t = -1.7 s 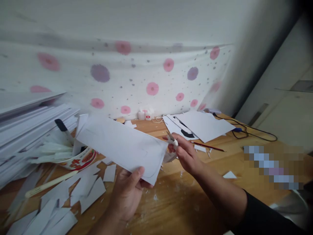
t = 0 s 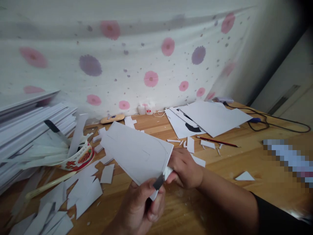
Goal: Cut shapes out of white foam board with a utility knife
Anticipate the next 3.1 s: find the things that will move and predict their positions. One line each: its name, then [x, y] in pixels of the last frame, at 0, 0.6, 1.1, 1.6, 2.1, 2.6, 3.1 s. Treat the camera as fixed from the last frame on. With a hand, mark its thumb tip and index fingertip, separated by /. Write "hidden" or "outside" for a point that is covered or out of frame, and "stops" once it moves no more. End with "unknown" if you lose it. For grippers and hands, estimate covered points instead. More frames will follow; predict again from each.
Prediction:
white foam board with pencil outline: [137, 154] [135, 154] [135, 151] [134, 139] [136, 147] [141, 152] [142, 154]
utility knife blade wrapped in white tissue: [165, 175] [174, 156] [184, 127] [175, 140] [166, 171] [170, 168] [171, 165]
thin white foam sliver: hidden [168, 165] [242, 196] [192, 232] stops
left hand: [155, 181]/[162, 198] [156, 185]/[159, 202] [162, 186]/[162, 201] [162, 170]/[159, 173] [156, 173]/[152, 189] [155, 177]/[149, 198] [155, 178]/[148, 204]
right hand: [168, 184]/[164, 173] [175, 164]/[170, 158] [188, 127]/[186, 135] [177, 143]/[175, 151] [167, 181]/[165, 171] [169, 177]/[169, 167] [171, 174]/[169, 163]

